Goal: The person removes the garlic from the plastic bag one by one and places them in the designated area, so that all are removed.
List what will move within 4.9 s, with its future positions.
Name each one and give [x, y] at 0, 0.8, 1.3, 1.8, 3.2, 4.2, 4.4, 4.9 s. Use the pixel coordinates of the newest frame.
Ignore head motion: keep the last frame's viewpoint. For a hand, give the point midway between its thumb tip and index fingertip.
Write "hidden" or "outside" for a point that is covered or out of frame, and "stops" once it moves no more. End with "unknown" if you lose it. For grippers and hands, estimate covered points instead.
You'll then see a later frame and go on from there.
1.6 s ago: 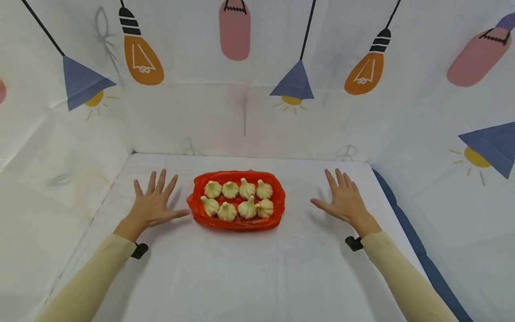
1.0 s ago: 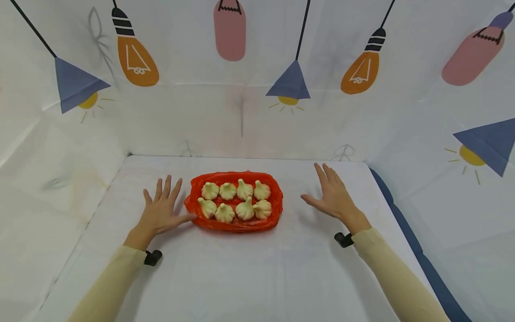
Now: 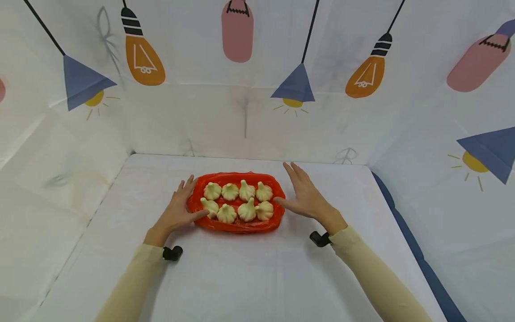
right hand: [280, 181] [253, 182] [240, 183] [227, 183] [207, 195] [204, 206] stops

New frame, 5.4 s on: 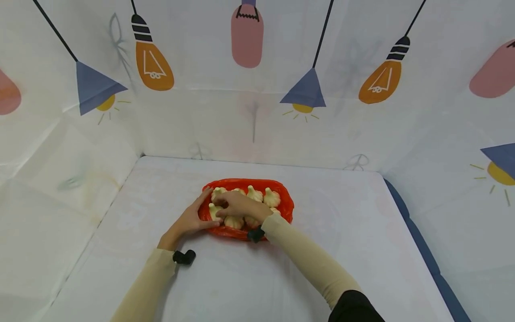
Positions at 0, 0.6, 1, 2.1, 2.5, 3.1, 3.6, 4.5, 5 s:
white garlic bulb: [216, 212] [218, 210] [221, 205] [239, 195] [250, 189] [271, 184] [291, 182] [306, 198] [306, 198]
right hand: [213, 212] [216, 207] [222, 201] [243, 191] [255, 187] [278, 181] [299, 181] [314, 197] [313, 196]

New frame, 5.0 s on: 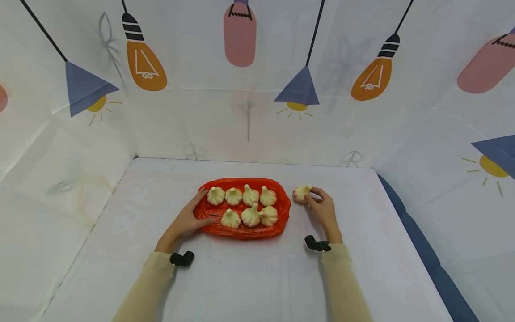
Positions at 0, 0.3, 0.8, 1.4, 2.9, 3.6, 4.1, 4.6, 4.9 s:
right hand: [309, 193] [309, 193] [313, 188] [310, 170] [251, 183] [235, 198] [229, 210] [228, 215] [228, 218]

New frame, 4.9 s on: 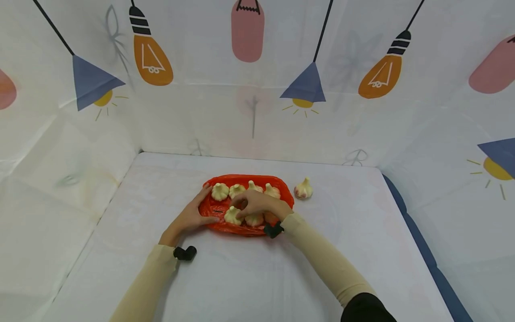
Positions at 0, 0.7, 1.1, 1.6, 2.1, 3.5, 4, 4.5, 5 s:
white garlic bulb: [233, 216] [234, 214] [233, 212] [234, 210] [235, 208] [259, 190] [276, 179] [292, 179] [306, 183]
right hand: [231, 215] [233, 213] [233, 211] [235, 208] [237, 205] [267, 187] [283, 179] [299, 179] [313, 183]

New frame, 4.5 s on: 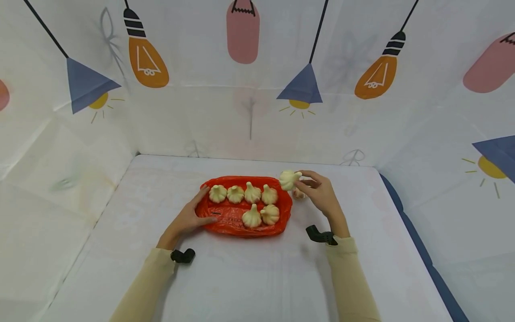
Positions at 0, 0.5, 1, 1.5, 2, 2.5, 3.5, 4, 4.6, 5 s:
white garlic bulb: [289, 180] [303, 184] [310, 184] [317, 184] [320, 188] [322, 192] stops
right hand: [296, 179] [310, 184] [318, 183] [326, 183] [330, 187] [330, 192] [328, 192] [328, 193] [331, 187] [326, 181]

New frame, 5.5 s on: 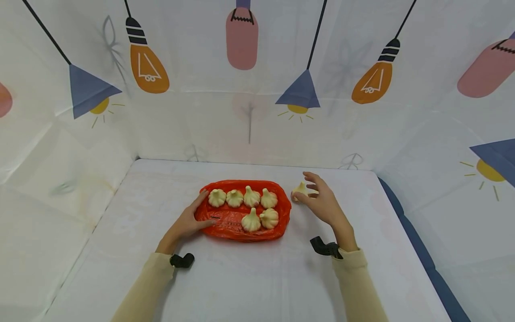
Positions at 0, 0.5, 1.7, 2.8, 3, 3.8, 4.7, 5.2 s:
right hand: [300, 184] [281, 189] [259, 193] [228, 191] [221, 190] [214, 192] [215, 196] [217, 190]

